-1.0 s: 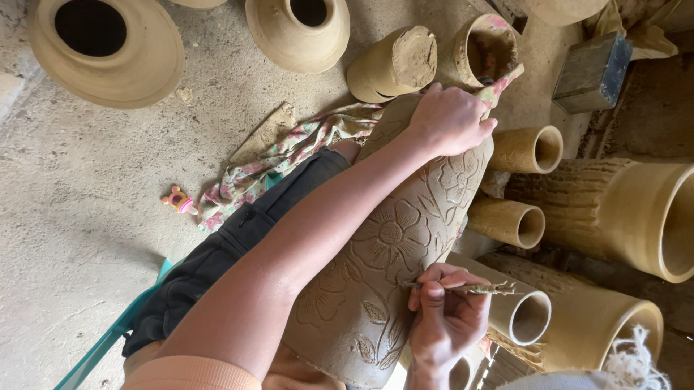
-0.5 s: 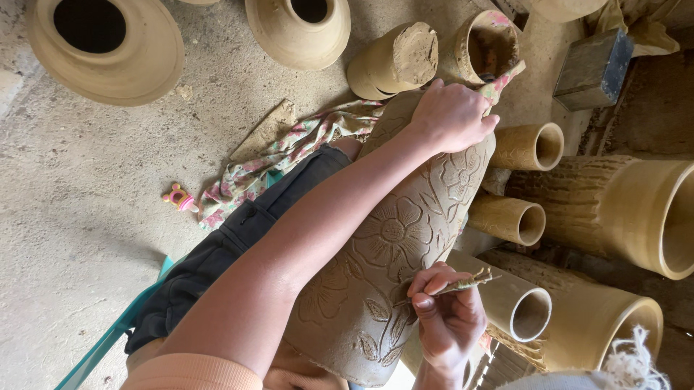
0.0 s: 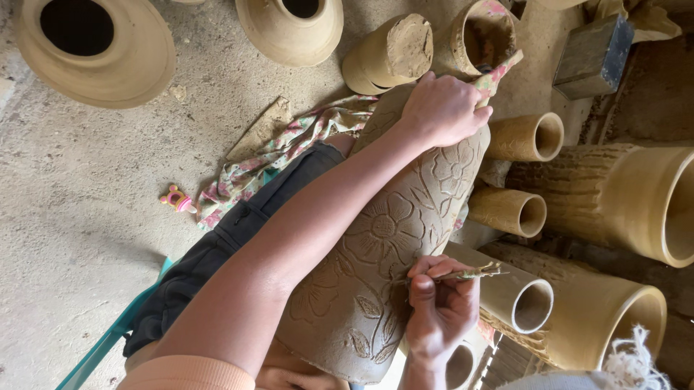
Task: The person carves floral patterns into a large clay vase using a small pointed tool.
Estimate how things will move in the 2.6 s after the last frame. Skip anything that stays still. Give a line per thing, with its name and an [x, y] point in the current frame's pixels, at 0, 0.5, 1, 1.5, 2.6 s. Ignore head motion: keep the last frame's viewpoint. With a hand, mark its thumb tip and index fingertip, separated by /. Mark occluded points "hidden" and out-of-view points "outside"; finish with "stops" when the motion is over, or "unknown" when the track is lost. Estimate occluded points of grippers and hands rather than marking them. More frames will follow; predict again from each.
small pointed carving stick: [451, 276] [508, 361] [532, 318] [448, 321] [426, 337]
left hand: [486, 107]/[479, 108] [482, 109]/[459, 119] [485, 111]/[458, 126] [482, 109]/[459, 120] [489, 109]/[459, 126]
right hand: [422, 274]/[434, 269] [476, 376]/[513, 332] [505, 315]/[505, 310] [434, 312]/[450, 307] [411, 315]/[430, 331]

